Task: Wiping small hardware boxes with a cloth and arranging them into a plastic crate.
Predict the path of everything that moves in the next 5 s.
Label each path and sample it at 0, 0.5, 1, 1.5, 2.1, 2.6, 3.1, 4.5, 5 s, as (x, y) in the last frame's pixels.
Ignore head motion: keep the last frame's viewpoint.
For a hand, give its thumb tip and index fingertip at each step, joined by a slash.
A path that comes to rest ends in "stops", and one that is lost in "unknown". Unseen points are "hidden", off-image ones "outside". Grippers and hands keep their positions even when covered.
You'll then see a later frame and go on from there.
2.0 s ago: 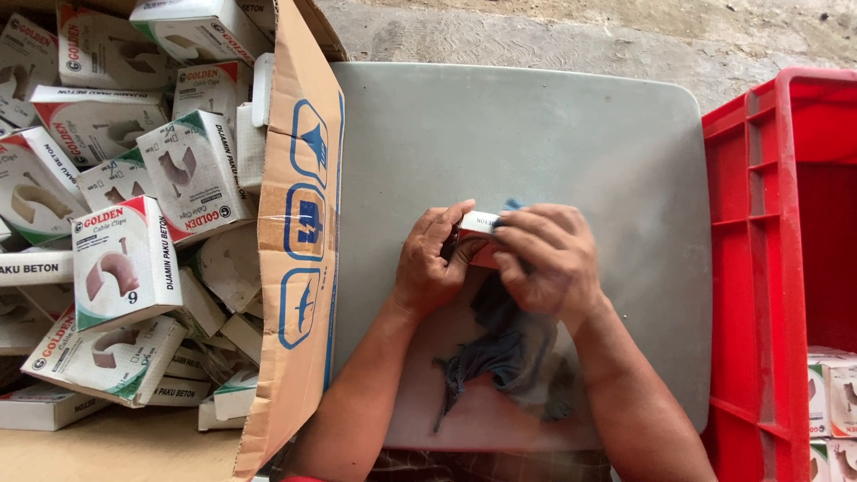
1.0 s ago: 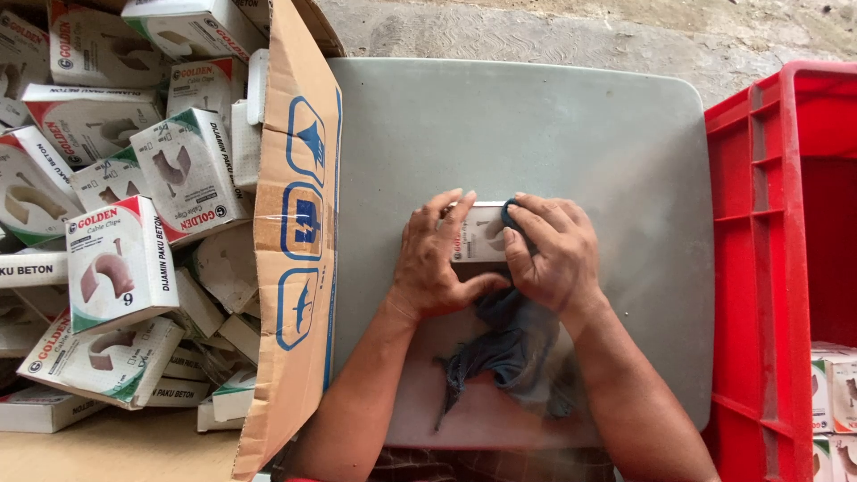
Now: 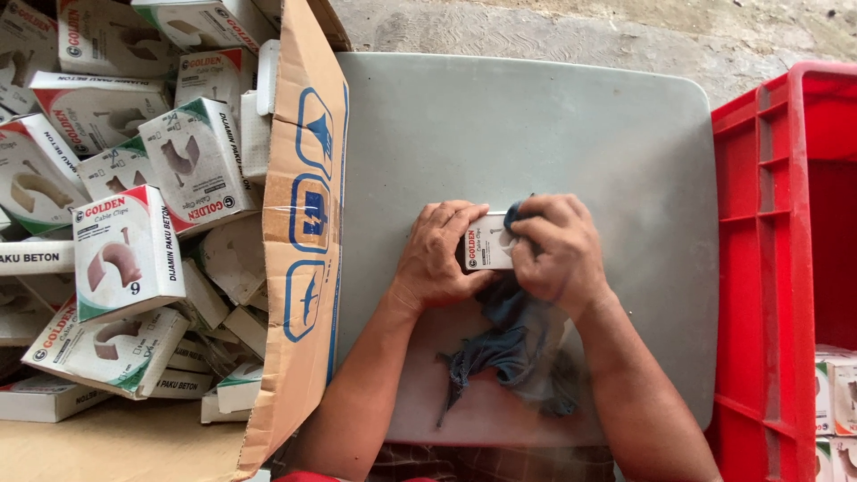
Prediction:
right hand: (517, 240)/(510, 232) (506, 240)/(498, 225) (502, 241)/(504, 233) (493, 249)/(498, 233) (480, 280)/(466, 246) (531, 271)/(511, 242) (510, 263)/(508, 241) (516, 251)/(509, 241) (512, 255)/(504, 239)

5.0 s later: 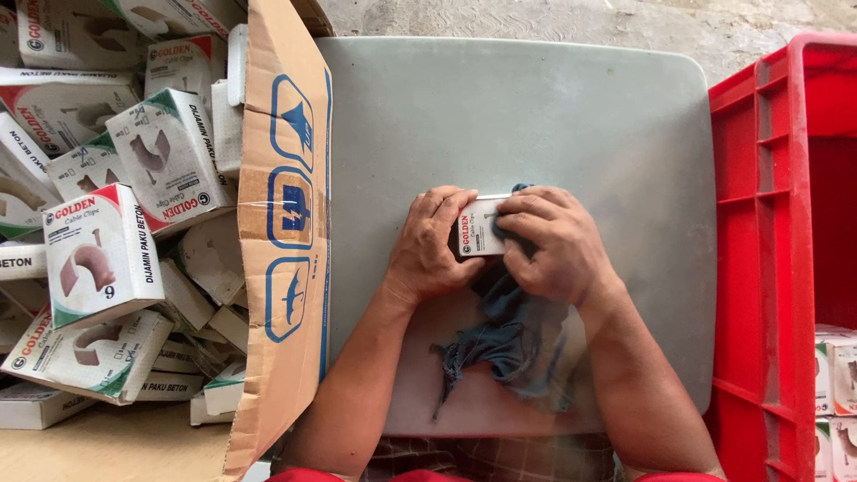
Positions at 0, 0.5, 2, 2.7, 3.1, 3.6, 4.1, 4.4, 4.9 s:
white Golden cable clip box: (494, 225) (489, 223) (489, 226) (491, 226) (492, 227) (492, 227) (495, 220) (486, 213) (490, 207)
left hand: (486, 260)/(476, 192) (478, 258)/(475, 188) (486, 258)/(480, 192) (485, 259)/(479, 193) (486, 258)/(480, 194) (486, 261)/(479, 193) (496, 255)/(476, 190) (492, 229)/(468, 196) (477, 220)/(455, 198)
right hand: (505, 244)/(497, 228) (504, 263)/(493, 241) (492, 249)/(480, 217) (493, 250)/(480, 215) (494, 251)/(481, 216) (526, 253)/(503, 228) (522, 225)/(513, 207) (522, 235)/(512, 220) (530, 193)/(529, 167)

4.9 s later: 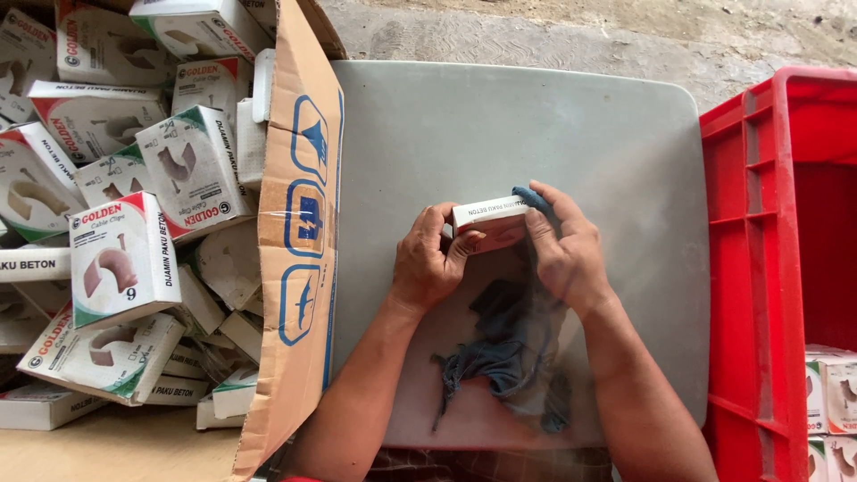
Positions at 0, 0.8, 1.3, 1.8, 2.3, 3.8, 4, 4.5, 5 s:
white Golden cable clip box: (491, 222) (491, 236) (498, 229) (499, 232) (494, 235) (495, 241) (499, 243) (497, 238) (497, 234)
left hand: (479, 234)/(459, 213) (488, 244)/(488, 228) (480, 236)/(475, 204) (480, 241)/(473, 202) (488, 271)/(468, 190) (474, 271)/(477, 207) (485, 278)/(482, 209) (477, 269)/(475, 201) (485, 264)/(468, 193)
right hand: (531, 210)/(529, 185) (471, 254)/(464, 229) (499, 229)/(497, 206) (498, 241)/(482, 219) (492, 254)/(487, 225) (490, 284)/(479, 271) (498, 256)/(490, 241) (516, 263)/(506, 264) (520, 272)/(508, 207)

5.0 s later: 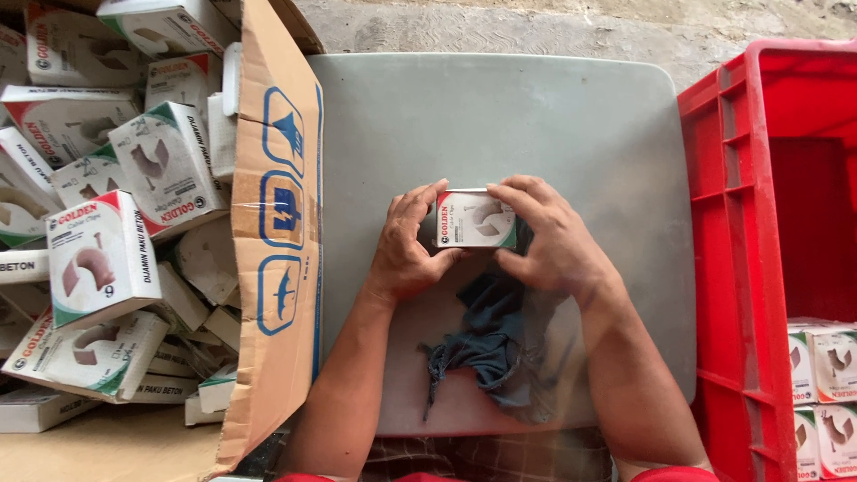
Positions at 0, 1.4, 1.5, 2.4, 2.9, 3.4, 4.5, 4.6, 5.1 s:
white Golden cable clip box: (477, 220) outside outside (844, 288) (759, 285) (709, 288) (693, 301) (690, 298) (743, 297)
left hand: (467, 250)/(447, 180) (828, 293)/outside outside (821, 284)/(856, 266) (750, 263)/(769, 270) (692, 252)/(672, 257) (719, 275)/(691, 284) (709, 269)/(687, 276) (733, 266)/(708, 274)
right hand: (501, 256)/(487, 192) (855, 314)/outside outside (801, 334)/(832, 289) (744, 328)/(738, 306) (749, 310)/(740, 310) (676, 310)/(680, 314) (681, 315)/(686, 319) (799, 334)/(783, 343)

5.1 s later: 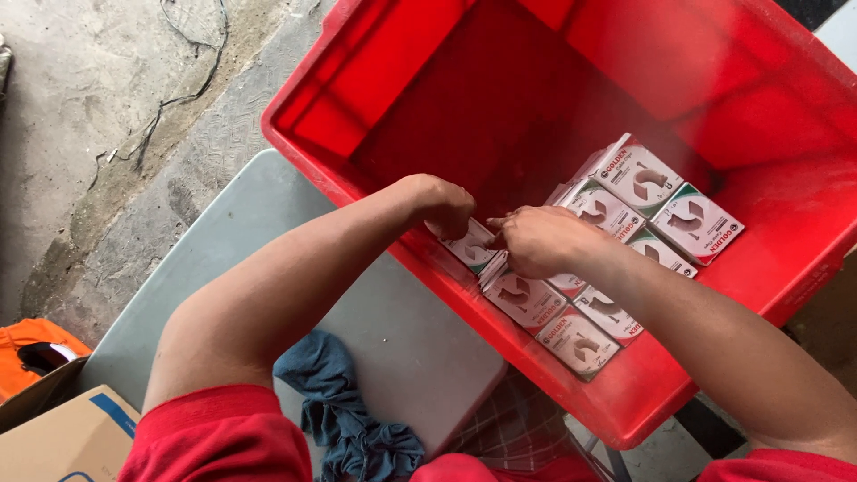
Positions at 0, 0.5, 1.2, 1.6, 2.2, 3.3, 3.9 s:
left hand: (448, 222)/(449, 232) (460, 239)/(467, 222) (459, 231)/(461, 215) (461, 230)/(461, 223) (339, 302)/(334, 282) outside outside
right hand: (510, 251)/(520, 254) (522, 262)/(491, 242) (504, 259)/(477, 236) (506, 260)/(477, 236) (370, 309)/(338, 293) outside outside

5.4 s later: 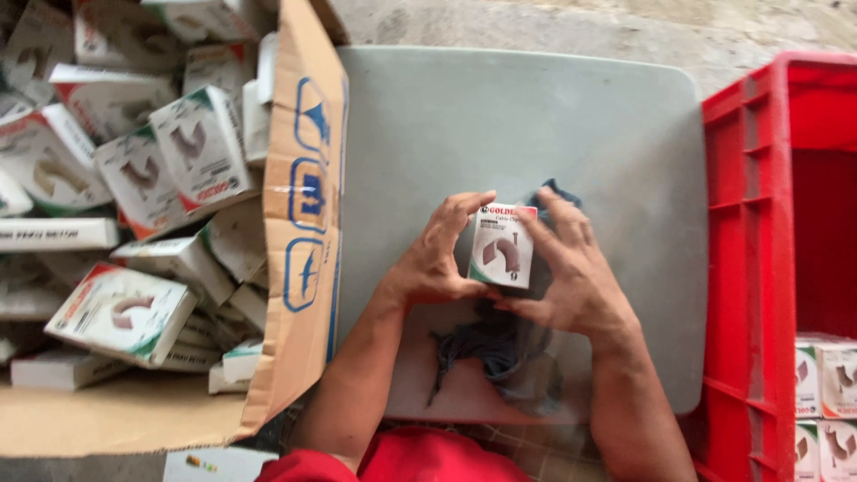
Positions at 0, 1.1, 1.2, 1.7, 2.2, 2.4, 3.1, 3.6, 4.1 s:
blue cloth rag: (506, 335) (513, 313) (513, 314) (512, 313) (507, 321) (512, 318) (518, 316) (514, 317) (510, 314)
white Golden cable clip box: (503, 245) (496, 227) (493, 228) (491, 226) (493, 229) stops
left hand: (501, 296)/(495, 190) (489, 267)/(484, 199) (482, 271)/(486, 197) (481, 262)/(484, 185) (485, 261)/(485, 185) (484, 265)/(491, 190) (483, 267)/(496, 202) (488, 268)/(497, 203) (491, 258)/(490, 185)
right hand: (510, 307)/(520, 212) (513, 226)/(514, 217) (520, 215)/(520, 212) (515, 231)/(519, 230) (491, 271)/(483, 254) (511, 254)/(506, 241) (534, 243)/(532, 217) (530, 256)/(522, 234) (485, 257)/(475, 227)

